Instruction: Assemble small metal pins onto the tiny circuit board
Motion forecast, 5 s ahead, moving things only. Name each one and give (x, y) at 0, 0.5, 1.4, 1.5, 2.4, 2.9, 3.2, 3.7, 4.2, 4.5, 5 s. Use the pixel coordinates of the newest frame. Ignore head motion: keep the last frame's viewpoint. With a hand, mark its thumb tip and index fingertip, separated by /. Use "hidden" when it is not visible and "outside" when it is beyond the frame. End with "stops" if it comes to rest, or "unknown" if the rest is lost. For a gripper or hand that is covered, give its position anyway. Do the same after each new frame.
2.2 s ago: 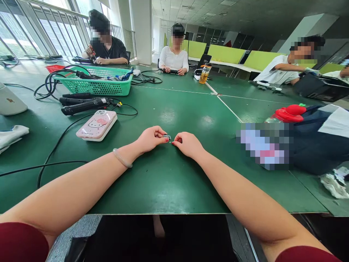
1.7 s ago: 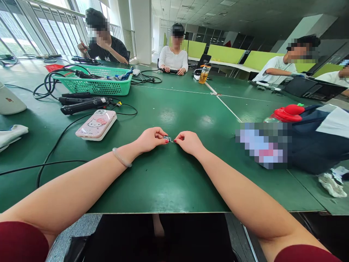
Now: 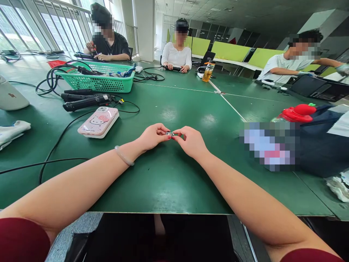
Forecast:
tiny circuit board: (170, 134) (168, 134) (133, 117) (134, 117) (168, 121) (169, 123) (173, 123) (177, 126) (177, 127) (177, 126) (168, 122)
left hand: (174, 138)/(168, 133) (173, 136)/(173, 132) (137, 120)/(137, 117) (140, 120)/(140, 118) (171, 121)/(175, 119) (170, 127)/(175, 120) (174, 128)/(178, 121) (176, 130)/(180, 122) (176, 131)/(182, 121) (177, 130)/(181, 120) (170, 127)/(172, 123)
right hand: (173, 137)/(172, 134) (168, 138)/(171, 138) (179, 135)/(178, 141) (179, 134)/(178, 140) (177, 131)/(175, 132) (177, 132)/(176, 131) (179, 127)/(178, 125) (178, 125)/(180, 129) (179, 126)/(180, 130) (178, 125)/(180, 129) (175, 133)/(174, 135)

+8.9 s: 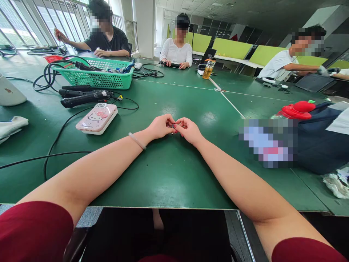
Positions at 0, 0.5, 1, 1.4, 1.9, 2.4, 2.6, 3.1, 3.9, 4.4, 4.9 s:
left hand: (176, 132)/(173, 126) (178, 133)/(173, 127) (178, 133)/(173, 127) (178, 133)/(173, 127) (175, 128)/(171, 123) (172, 125)/(167, 119) (172, 126)/(168, 120) (173, 126)/(169, 121) (177, 123)/(170, 120) stops
right hand: (173, 125)/(176, 125) (174, 125)/(175, 127) (173, 126)/(175, 127) (173, 125)/(174, 127) (175, 121)/(174, 126) (171, 129)/(169, 129) (171, 130)/(171, 133) (177, 125)/(175, 124) (178, 121)/(174, 122) (174, 133)/(175, 135) (172, 134)/(173, 137)

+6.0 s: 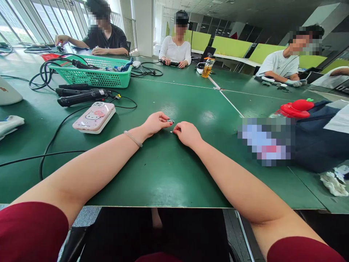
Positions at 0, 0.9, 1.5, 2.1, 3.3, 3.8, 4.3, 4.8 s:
tiny circuit board: (170, 121) (173, 125) (173, 123) hidden hidden (168, 119) (164, 117) (164, 119)
small metal pin: (172, 132) (174, 125) hidden hidden hidden hidden hidden hidden
left hand: (174, 125)/(168, 120) (175, 130)/(171, 124) (176, 122)/(174, 121) (147, 114)/(149, 110) (159, 120)/(161, 119) (173, 118)/(174, 117) (168, 116)/(170, 116) (168, 120)/(170, 119)
right hand: (175, 131)/(174, 133) (177, 124)/(175, 126) (174, 125)/(175, 125) (173, 122)/(176, 124) (171, 130)/(171, 127) (170, 130)/(170, 131) (172, 127)/(170, 127) (173, 126)/(170, 125)

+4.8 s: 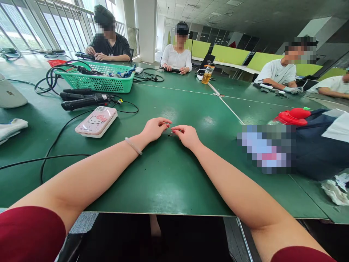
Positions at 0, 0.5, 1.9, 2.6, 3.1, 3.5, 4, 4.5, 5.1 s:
tiny circuit board: (164, 124) (165, 124) (164, 125) (170, 128) (172, 129) (170, 127) (167, 125) (166, 126) (169, 129)
left hand: (168, 125)/(171, 124) (165, 127)/(170, 122) (163, 128)/(168, 122) (169, 131)/(172, 126) (171, 132)/(174, 127) (171, 130)/(174, 126) (166, 127)/(170, 123) (167, 128)/(169, 126) (174, 134)/(169, 129)
right hand: (173, 131)/(171, 130) (178, 132)/(169, 131) (174, 142)/(173, 141) (174, 129)/(174, 128) (175, 129)/(173, 123) (173, 128)/(172, 122) (175, 131)/(173, 131) (173, 134)/(172, 136) (173, 128)/(172, 131)

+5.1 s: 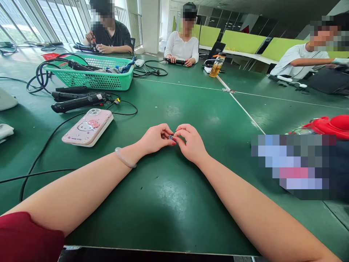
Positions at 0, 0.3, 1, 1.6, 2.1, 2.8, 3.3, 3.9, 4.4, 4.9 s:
tiny circuit board: (171, 137) (171, 137) (171, 138) (170, 137) (170, 136) (167, 130) (170, 132) (171, 134) (171, 134) (169, 132)
small metal pin: hidden hidden hidden hidden hidden (171, 142) (176, 132) (175, 134) (174, 135) hidden
left hand: (176, 144)/(170, 136) (176, 144)/(170, 136) (173, 143)/(168, 136) (173, 143)/(168, 136) (175, 143)/(169, 136) (171, 134)/(166, 128) (174, 137)/(167, 131) (177, 138)/(167, 133) (176, 138)/(167, 133) (175, 135)/(167, 130)

